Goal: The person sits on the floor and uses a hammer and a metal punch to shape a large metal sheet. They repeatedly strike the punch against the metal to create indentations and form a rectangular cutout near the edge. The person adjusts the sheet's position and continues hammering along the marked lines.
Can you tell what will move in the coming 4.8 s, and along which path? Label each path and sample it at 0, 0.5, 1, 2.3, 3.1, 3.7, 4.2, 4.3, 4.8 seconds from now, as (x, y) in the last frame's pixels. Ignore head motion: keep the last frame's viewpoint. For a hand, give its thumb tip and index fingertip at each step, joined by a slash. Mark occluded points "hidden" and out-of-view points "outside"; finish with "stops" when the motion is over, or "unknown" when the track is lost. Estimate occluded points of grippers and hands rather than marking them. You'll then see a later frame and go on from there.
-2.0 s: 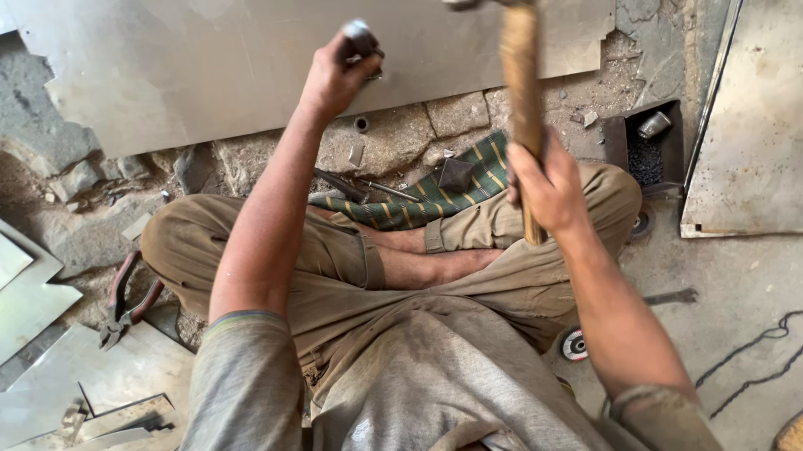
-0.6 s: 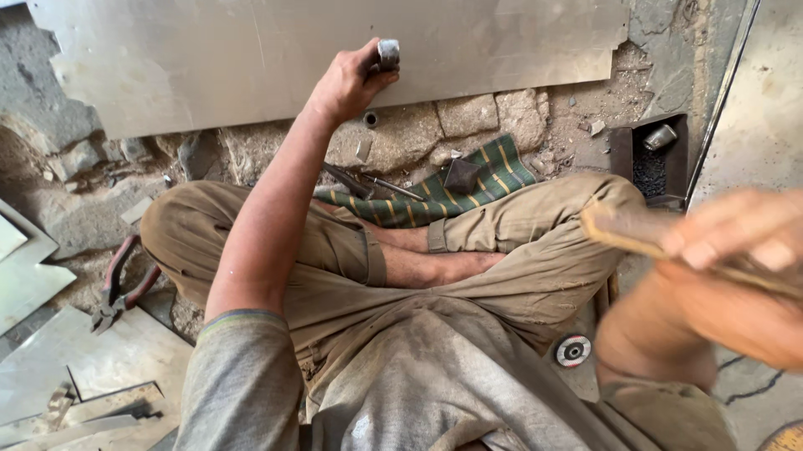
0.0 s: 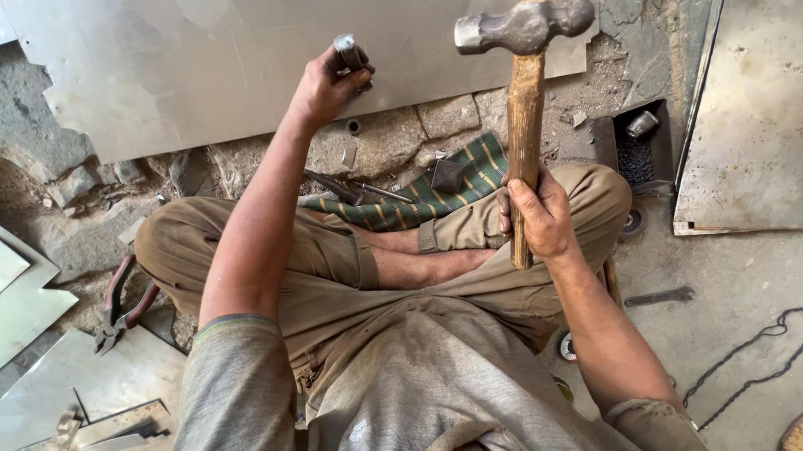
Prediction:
ball-peen hammer with wooden handle: (526, 119) (730, 233) (483, 109) (694, 157) (477, 139) (679, 81) (482, 120) (489, 131) (496, 124)
steel chisel punch: (353, 59) (363, 56) (354, 59) (339, 66) (312, 67) (329, 75) (310, 68) (322, 66) (325, 63)
left hand: (368, 72)/(363, 59) (376, 73)/(370, 60) (368, 74)/(361, 53) (359, 74)/(341, 62) (333, 69)/(316, 55) (347, 75)/(332, 61) (325, 66)/(312, 58) (334, 70)/(321, 61) (342, 72)/(328, 61)
right hand: (517, 180)/(510, 176) (706, 228)/(672, 204) (489, 165)/(493, 165) (630, 179)/(610, 160) (479, 183)/(474, 179) (558, 198)/(546, 173) (482, 175)/(480, 162) (487, 183)/(482, 174) (495, 175)/(487, 171)

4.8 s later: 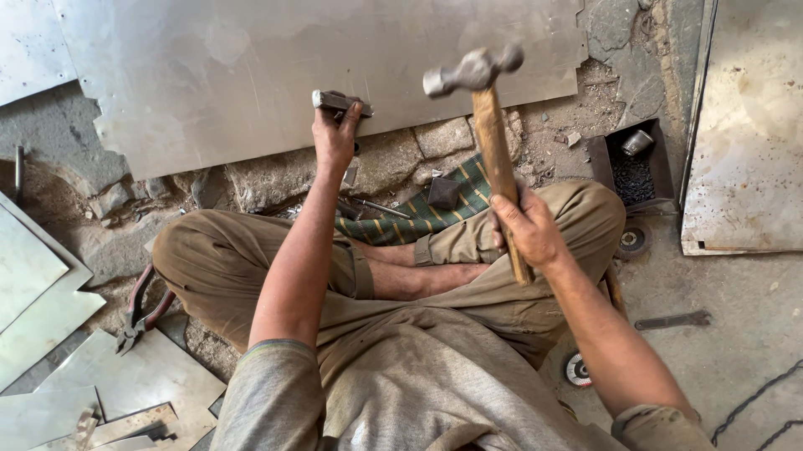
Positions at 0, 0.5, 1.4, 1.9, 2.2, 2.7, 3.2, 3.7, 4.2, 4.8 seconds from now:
ball-peen hammer with wooden handle: (494, 150) (439, 122) (550, 96) (475, 177) (531, 236) (541, 237) (538, 228) (533, 190) (740, 196) (491, 241)
steel chisel punch: (340, 103) (366, 92) (351, 111) (313, 102) (315, 148) (354, 134) (361, 130) (404, 68) (423, 74) (425, 180)
large notched metal sheet with small cutout: (326, 65) (326, 65) (326, 65) (326, 65) (361, 64) (375, 47) (369, 51) stops
left hand: (355, 109)/(343, 101) (385, 104)/(364, 88) (368, 109)/(357, 98) (335, 108)/(325, 101) (304, 146)/(304, 143) (347, 122)/(343, 123) (351, 133)/(346, 134) (415, 69)/(408, 55) (429, 87)/(424, 68) (384, 149)/(373, 123)
right hand: (495, 199)/(488, 195) (460, 151)/(473, 155) (514, 187)/(509, 175) (483, 216)/(479, 216) (525, 250)/(520, 260) (534, 243)/(524, 253) (533, 237)/(522, 245) (524, 223)/(517, 227) (560, 181)/(552, 166) (486, 244)/(486, 249)

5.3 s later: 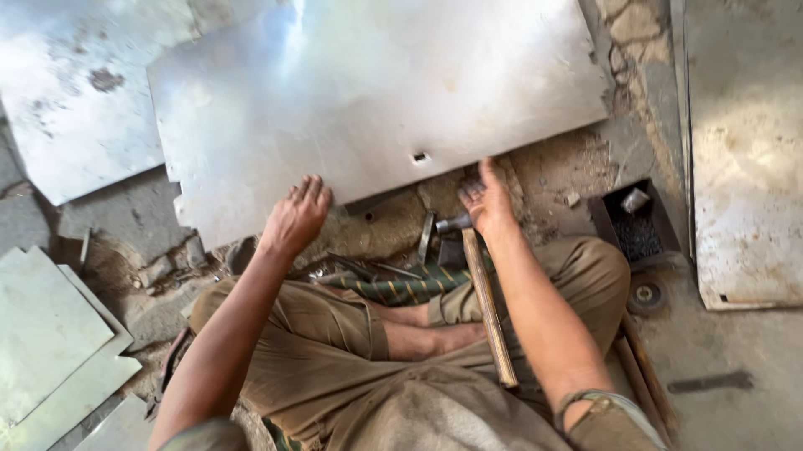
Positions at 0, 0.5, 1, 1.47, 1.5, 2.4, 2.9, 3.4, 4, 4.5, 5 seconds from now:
ball-peen hammer with wooden handle: (483, 291) (483, 291) (483, 291) (483, 291) (483, 291) (478, 260) (477, 261) (474, 262) (464, 260) (391, 185) (383, 179)
large notched metal sheet with small cutout: (376, 106) (463, 29) (278, 38) (299, 112) (299, 112) (314, 110) (314, 132) (308, 142) stops
left hand: (317, 202)/(329, 182) (398, 190)/(387, 160) (158, 137)/(175, 96) (299, 200)/(298, 198) (308, 192)/(305, 187) (367, 173)/(365, 168) (359, 166)/(363, 163) (373, 169)/(372, 165) (369, 193)/(355, 187) (354, 187)/(323, 143) (357, 185)/(326, 143)
right hand: (488, 159)/(478, 165) outside (271, 79)/(256, 66) (391, 201)/(388, 174) (412, 198)/(415, 173) (463, 242)/(482, 221) (463, 244)/(482, 223) (465, 244)/(481, 222) (462, 254)/(465, 247) (407, 199)/(422, 196) (401, 192)/(417, 191)

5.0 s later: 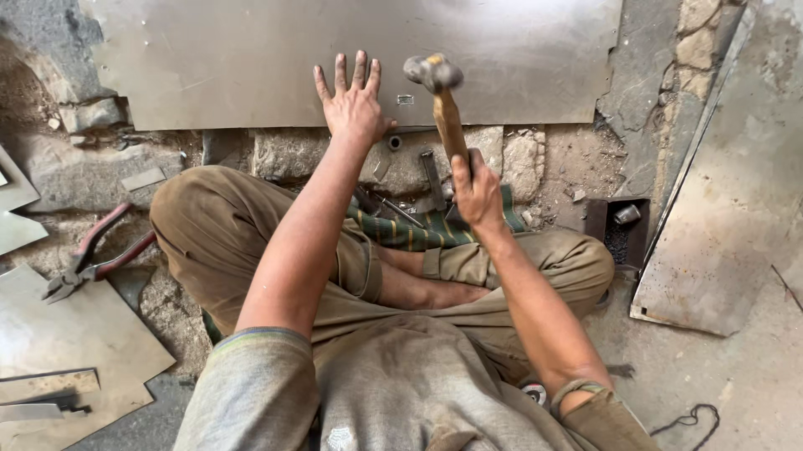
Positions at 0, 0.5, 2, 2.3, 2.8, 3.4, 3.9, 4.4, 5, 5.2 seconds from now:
ball-peen hammer with wooden handle: (454, 144) (448, 147) (545, 259) (522, 284) stops
large notched metal sheet with small cutout: (351, 53) (351, 53) (415, 14) outside outside (306, 53) outside hidden hidden hidden
large rust-speckled metal sheet: (730, 188) (730, 188) (730, 188) (730, 188) (730, 188) (730, 188) (730, 188) (730, 188) (619, 246) (641, 258)
left hand: (391, 129)/(374, 63) (391, 128)/(376, 61) (263, 150)/(257, 97) (281, 72)/(242, 71) outside (110, 211)/(117, 207) outside (372, 221)/(363, 196) (403, 253)/(398, 222) (420, 259)/(416, 225)
right hand: (458, 163)/(457, 163) (450, 161)/(460, 161) (517, 238)/(529, 225) (488, 234)/(480, 220) (453, 224)/(416, 214) (445, 188)/(431, 188) outside (546, 233)/(547, 226) (568, 305)/(560, 304) (587, 304)/(577, 305)

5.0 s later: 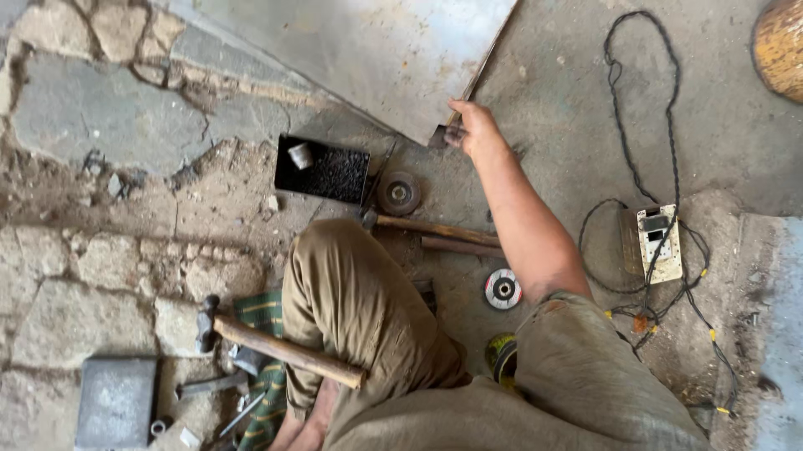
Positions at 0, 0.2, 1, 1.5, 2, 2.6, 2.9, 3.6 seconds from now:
ball-peen hammer with wooden handle: (276, 348) (276, 348) (276, 348) (276, 348) (276, 348) (276, 348) (276, 348) (256, 332)
large rust-speckled metal sheet: (364, 44) (367, 40) (256, 143) (54, 269) (14, 392) (17, 356) (9, 390) outside
left hand: (269, 367)/(241, 359) (272, 360)/(242, 350) (219, 272)/(219, 269) outside outside (153, 439)/(102, 426) outside outside
right hand: (453, 101)/(452, 107) (445, 92)/(445, 104) (476, 183)/(454, 192) (126, 449)/(127, 450) (224, 269)/(224, 259) (211, 183)/(215, 186) (193, 190)/(201, 189) (282, 266)/(273, 225)

